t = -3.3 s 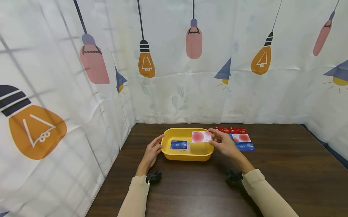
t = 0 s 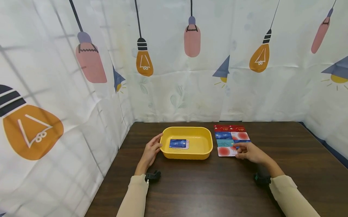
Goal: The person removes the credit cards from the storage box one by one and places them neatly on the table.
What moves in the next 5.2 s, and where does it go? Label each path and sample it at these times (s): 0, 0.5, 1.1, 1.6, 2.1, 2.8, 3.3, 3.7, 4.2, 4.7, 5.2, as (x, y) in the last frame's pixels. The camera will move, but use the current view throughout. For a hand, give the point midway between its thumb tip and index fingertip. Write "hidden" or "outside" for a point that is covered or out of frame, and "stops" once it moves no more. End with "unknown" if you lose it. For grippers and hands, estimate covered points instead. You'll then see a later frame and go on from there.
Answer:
right hand: (230, 152) (231, 154) (231, 155) (231, 154) (231, 154) (224, 149) (199, 146) (183, 142) (176, 138) (175, 140) (177, 144)

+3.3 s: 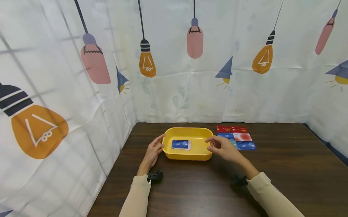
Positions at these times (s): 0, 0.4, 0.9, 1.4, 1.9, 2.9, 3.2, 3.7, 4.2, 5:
blue VIP card: (180, 144) (180, 144) (180, 144) (180, 144) (180, 144) (180, 144) (180, 143) (180, 141) (180, 139) (179, 135)
right hand: (202, 147) (185, 143) (179, 139) (177, 141) (180, 144) (180, 146) (180, 145) (179, 142) (179, 138) (179, 135)

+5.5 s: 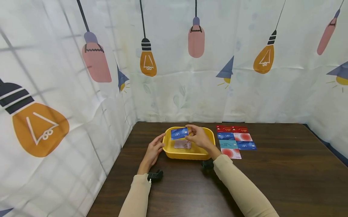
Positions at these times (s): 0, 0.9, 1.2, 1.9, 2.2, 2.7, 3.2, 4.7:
blue VIP card: (179, 133) (195, 138) (201, 138) (212, 142) (219, 143) (231, 143) (242, 146) (252, 155)
right hand: (180, 133) (197, 138) (203, 138) (215, 142) (222, 144) (235, 143) (246, 147) (256, 155)

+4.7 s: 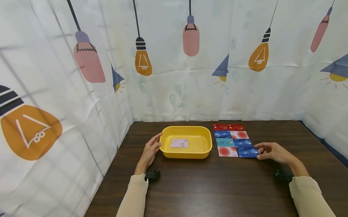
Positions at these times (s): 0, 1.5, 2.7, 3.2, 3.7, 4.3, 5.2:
right hand: (253, 153) (250, 153) (226, 141) (197, 136) (181, 136) (178, 136) (179, 141)

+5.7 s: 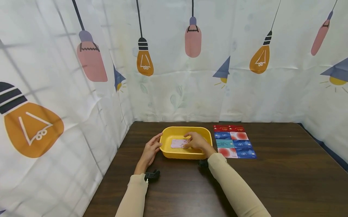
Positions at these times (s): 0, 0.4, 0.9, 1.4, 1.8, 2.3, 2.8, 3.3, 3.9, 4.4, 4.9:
pale pink floral card: (179, 143) (180, 143) (180, 144) (178, 146) (179, 146) (179, 143) (180, 142) (180, 142) (179, 140) (179, 139) (177, 135)

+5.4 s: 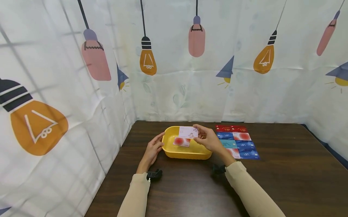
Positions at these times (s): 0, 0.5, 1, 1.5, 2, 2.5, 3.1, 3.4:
pale pink floral card: (188, 132) (205, 138) (218, 142) (229, 148) (231, 153) (232, 160) (233, 163) (233, 163)
right hand: (188, 133) (207, 139) (219, 144) (231, 149) (233, 154) (233, 159) (234, 164) (234, 165)

